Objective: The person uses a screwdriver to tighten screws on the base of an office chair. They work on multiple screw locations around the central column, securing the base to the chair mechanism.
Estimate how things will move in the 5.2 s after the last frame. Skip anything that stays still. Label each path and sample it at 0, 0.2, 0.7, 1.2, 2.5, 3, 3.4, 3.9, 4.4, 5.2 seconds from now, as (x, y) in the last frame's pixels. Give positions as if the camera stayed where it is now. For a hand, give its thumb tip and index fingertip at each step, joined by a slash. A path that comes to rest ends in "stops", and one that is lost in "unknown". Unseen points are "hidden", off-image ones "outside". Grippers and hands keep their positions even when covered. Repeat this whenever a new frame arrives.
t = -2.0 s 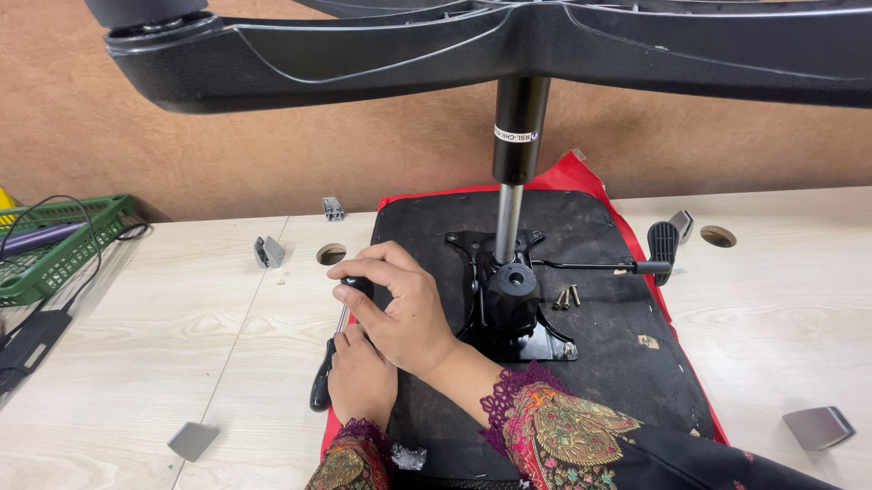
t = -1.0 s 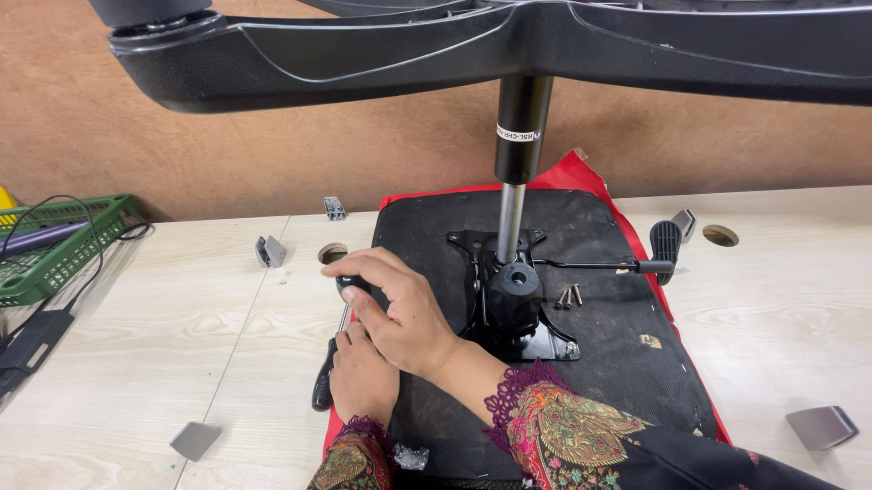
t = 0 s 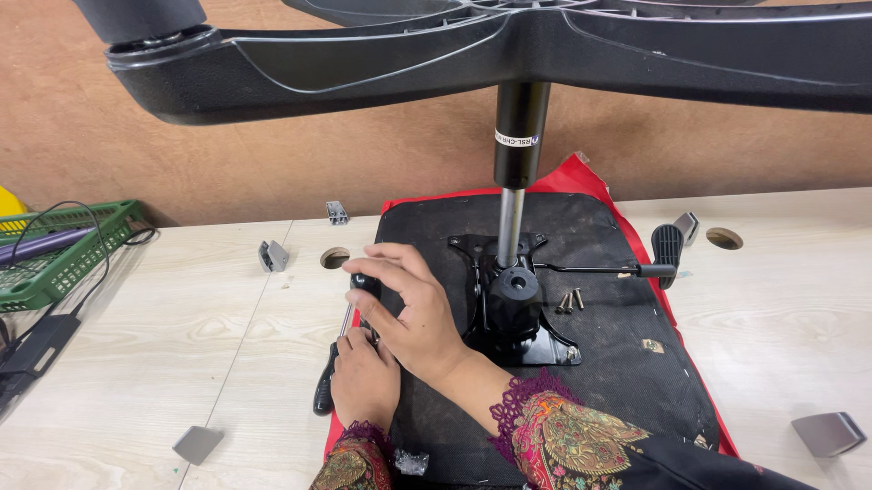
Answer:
right hand: (356, 295)/(348, 267) (353, 298)/(341, 279) (339, 310)/(340, 285) (357, 286)/(340, 270) (360, 292)/(341, 274) (347, 305)/(336, 285) (354, 296)/(343, 275) (363, 288)/(345, 270) (343, 307)/(335, 283) (343, 303)/(329, 288)

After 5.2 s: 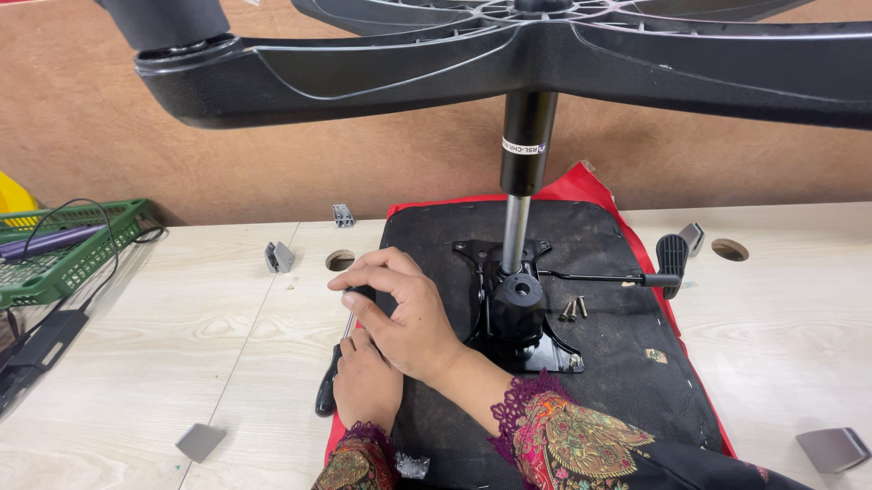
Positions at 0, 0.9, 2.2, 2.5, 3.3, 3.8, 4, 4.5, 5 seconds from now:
right hand: (348, 300)/(334, 285) (367, 277)/(348, 260) (370, 282)/(350, 265) (351, 296)/(352, 267) (351, 300)/(339, 277) (351, 297)/(352, 266) (357, 287)/(349, 267) (343, 302)/(343, 277) (349, 291)/(337, 271)

